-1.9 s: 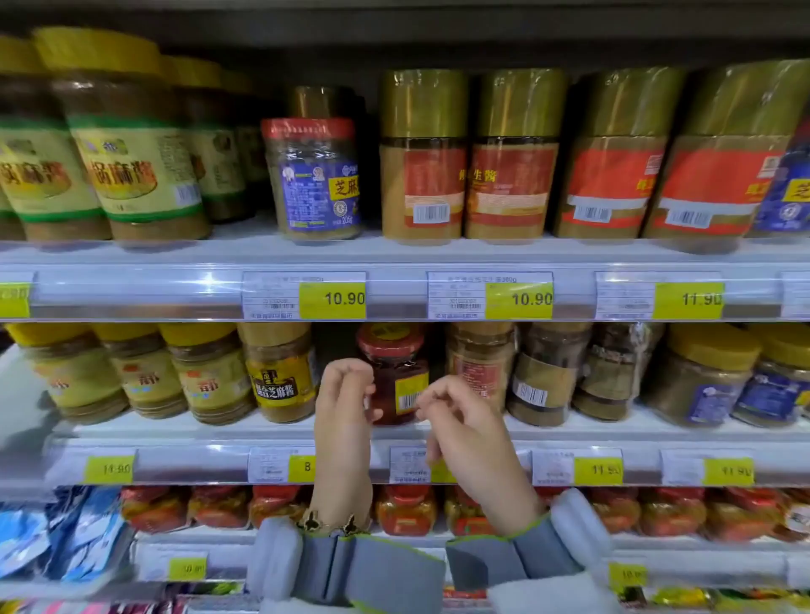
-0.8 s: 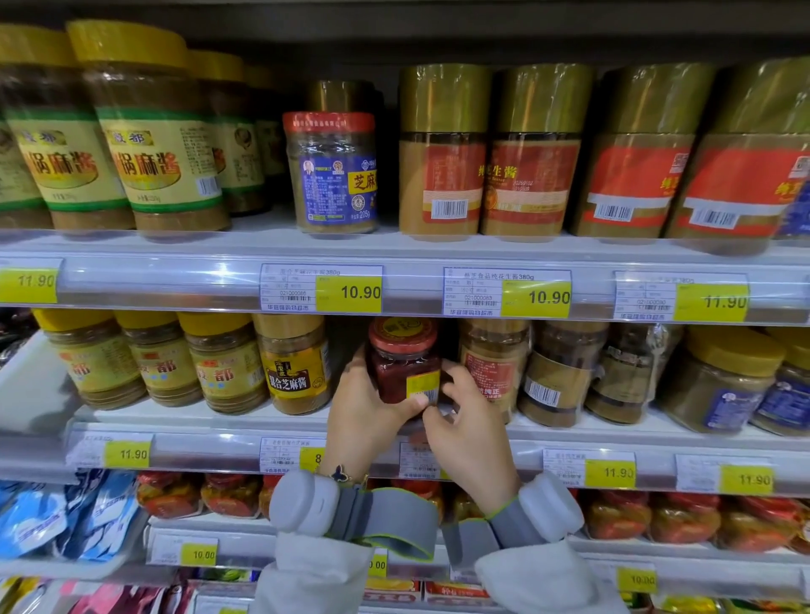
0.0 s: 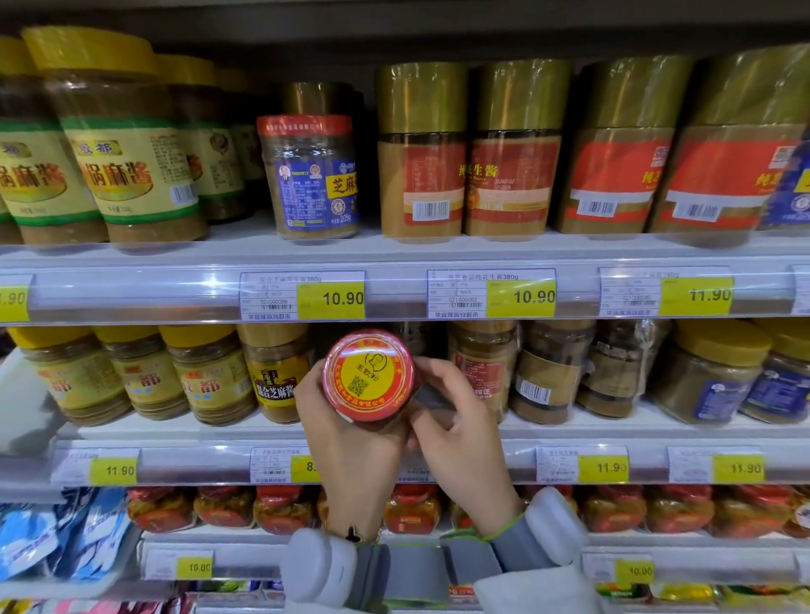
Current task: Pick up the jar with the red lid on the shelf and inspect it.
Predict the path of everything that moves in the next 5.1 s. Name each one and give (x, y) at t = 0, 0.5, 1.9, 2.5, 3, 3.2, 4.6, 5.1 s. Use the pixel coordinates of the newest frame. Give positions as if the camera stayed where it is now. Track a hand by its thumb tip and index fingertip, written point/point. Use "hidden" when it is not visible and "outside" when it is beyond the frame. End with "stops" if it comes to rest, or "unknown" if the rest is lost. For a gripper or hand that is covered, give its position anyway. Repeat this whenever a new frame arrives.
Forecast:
square red-lidded jar of fermented tofu: (370, 381) (429, 392) outside outside outside outside outside outside
left hand: (416, 400)/(350, 357) (488, 433)/(408, 372) outside outside outside outside outside outside
right hand: (414, 407)/(402, 363) (480, 425)/(459, 379) outside outside outside outside outside outside

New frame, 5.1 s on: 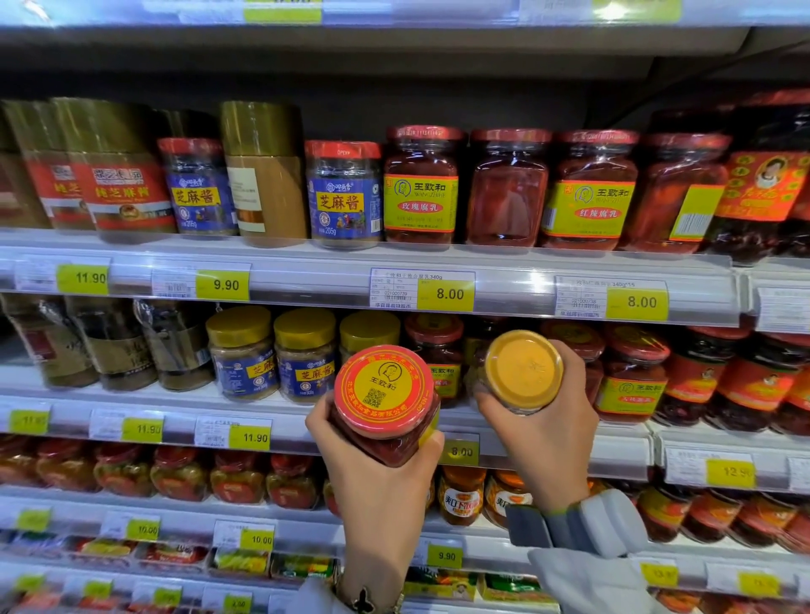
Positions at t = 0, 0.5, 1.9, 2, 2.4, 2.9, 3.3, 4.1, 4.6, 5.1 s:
square red-lidded jar of fermented tofu: (387, 404) (388, 395) (510, 363) (511, 363) (513, 363) (517, 372) (512, 379) (529, 380) (546, 339) (490, 331)
gold-lidded sesame paste jar with spoon: (516, 379) (529, 374) (603, 444) (606, 444) (612, 449) (619, 450) (616, 452) (606, 483) (543, 472) (483, 462)
left hand: (448, 433)/(357, 388) (449, 425)/(359, 374) (549, 388)/(476, 338) (545, 388)/(473, 337) (542, 386)/(486, 316) (550, 359)/(502, 330) (551, 377)/(502, 328) (547, 439)/(545, 316) (567, 395)/(582, 257) (489, 353)/(529, 247)
right hand: (471, 392)/(533, 346) (476, 388)/(546, 340) (570, 432)/(621, 376) (574, 434)/(622, 376) (580, 438)/(619, 376) (586, 435)/(628, 375) (577, 434)/(622, 375) (574, 477)/(607, 411) (492, 443)/(537, 398) (436, 444)/(475, 406)

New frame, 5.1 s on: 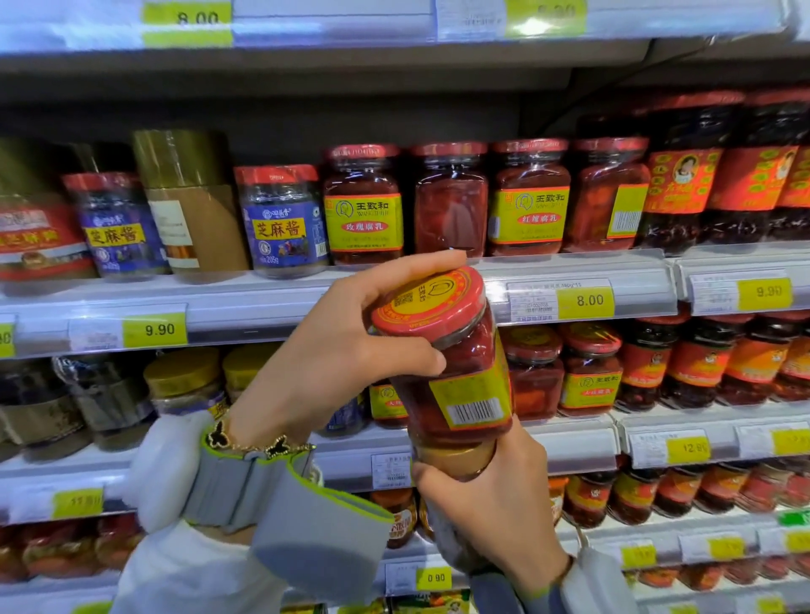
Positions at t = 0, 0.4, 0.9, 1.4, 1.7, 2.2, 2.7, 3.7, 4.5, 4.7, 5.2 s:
square red-lidded jar of fermented tofu: (445, 352) (402, 343) (390, 351) (410, 342) (426, 344) (468, 392) (489, 385) (472, 382) (464, 382) (465, 384) (466, 374)
gold-lidded sesame paste jar with spoon: (456, 487) (438, 478) (433, 484) (447, 478) (487, 466) (546, 489) (565, 491) (549, 484) (528, 471) (530, 473) (508, 461)
left hand: (447, 376)/(475, 262) (469, 325)/(384, 226) (444, 331)/(385, 245) (479, 327)/(379, 227) (489, 332)/(404, 234) (517, 414)/(452, 313) (522, 408)/(473, 333) (487, 376)/(482, 306) (468, 364)/(471, 316) (470, 362)/(474, 319) (468, 362)/(461, 315)
right hand: (407, 472)/(442, 428) (393, 467)/(417, 389) (388, 472)/(412, 393) (400, 464)/(429, 396) (440, 440)/(480, 378) (504, 466)/(547, 405) (520, 461)/(568, 405) (507, 465)/(546, 406) (488, 451)/(532, 383) (492, 456)/(533, 387) (461, 445)/(508, 372)

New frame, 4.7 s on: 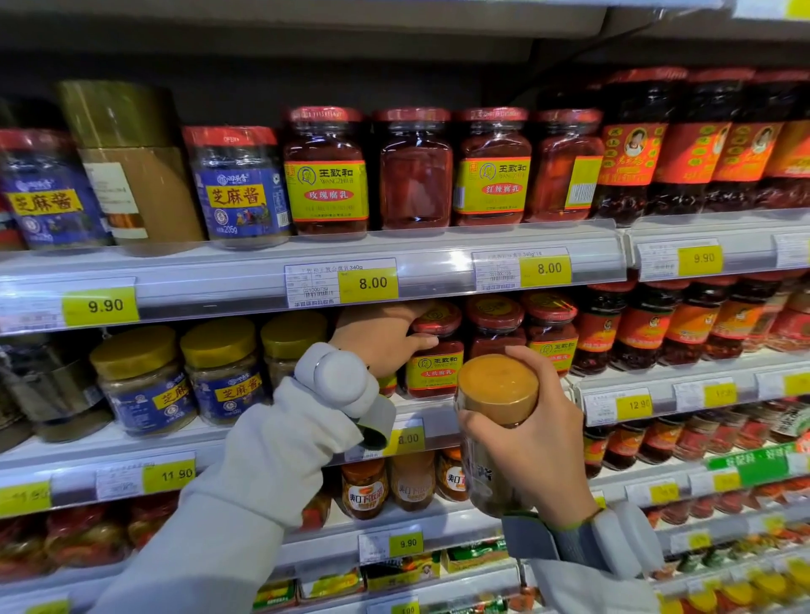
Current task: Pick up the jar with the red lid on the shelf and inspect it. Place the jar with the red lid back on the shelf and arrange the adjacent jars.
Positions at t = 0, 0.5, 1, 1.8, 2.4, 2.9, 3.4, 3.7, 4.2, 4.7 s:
square red-lidded jar of fermented tofu: (433, 352) (434, 341) (350, 351) (63, 384) hidden hidden hidden hidden hidden hidden
gold-lidded sesame paste jar with spoon: (495, 432) (475, 420) (405, 386) outside outside outside outside outside outside outside
left hand: (437, 333)/(440, 291) (435, 333)/(428, 288) (364, 346)/(368, 290) (15, 459)/outside outside outside outside outside outside outside
right hand: (460, 419)/(498, 351) (431, 409)/(474, 336) (360, 370)/(402, 287) outside outside outside outside outside outside outside

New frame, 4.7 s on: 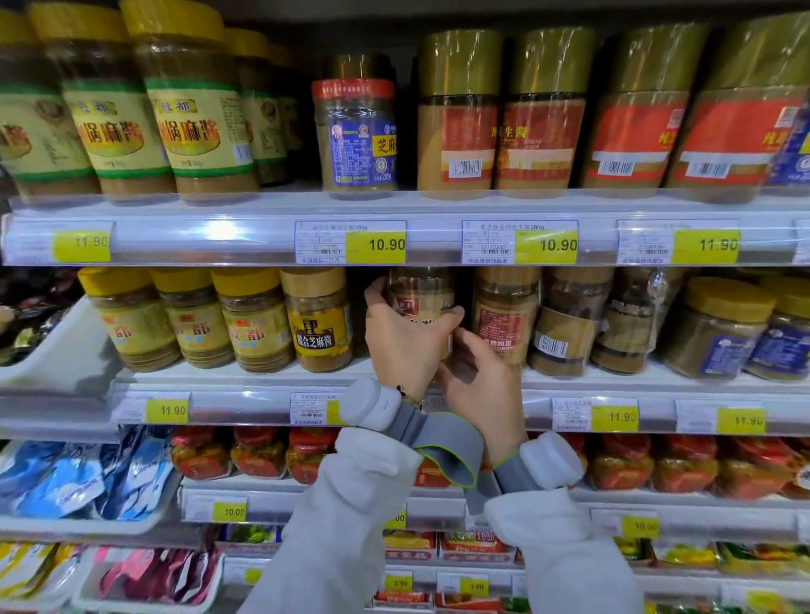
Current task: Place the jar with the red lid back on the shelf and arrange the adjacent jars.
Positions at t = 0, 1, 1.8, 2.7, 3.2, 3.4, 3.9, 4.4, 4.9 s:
left hand: (461, 306)/(390, 277) (432, 357)/(405, 316) (441, 362)/(397, 324) (441, 353)/(395, 324) (489, 350)/(485, 317) (504, 354)/(468, 305) (524, 348)/(464, 307) (522, 358)/(467, 319) (524, 360)/(466, 317)
right hand: (431, 364)/(448, 327) (442, 368)/(454, 334) (458, 376)/(454, 336) (488, 345)/(532, 326) (496, 346)/(532, 327) (529, 358)/(531, 335) (538, 372)/(531, 338) (543, 377)/(533, 338) (552, 375)/(536, 342)

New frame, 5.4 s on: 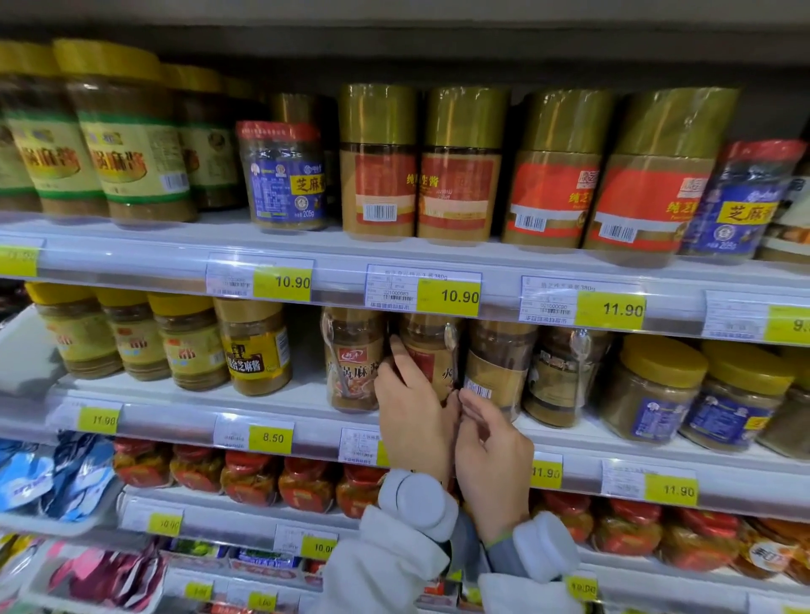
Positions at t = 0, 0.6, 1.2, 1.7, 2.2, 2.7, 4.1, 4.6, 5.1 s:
left hand: (460, 400)/(394, 343) (463, 363)/(394, 313) (450, 362)/(394, 304) (456, 391)/(395, 346) (451, 403)/(396, 354) (440, 397)/(398, 354) (425, 392)/(391, 364) (381, 379)/(299, 325) (383, 380)/(323, 336)

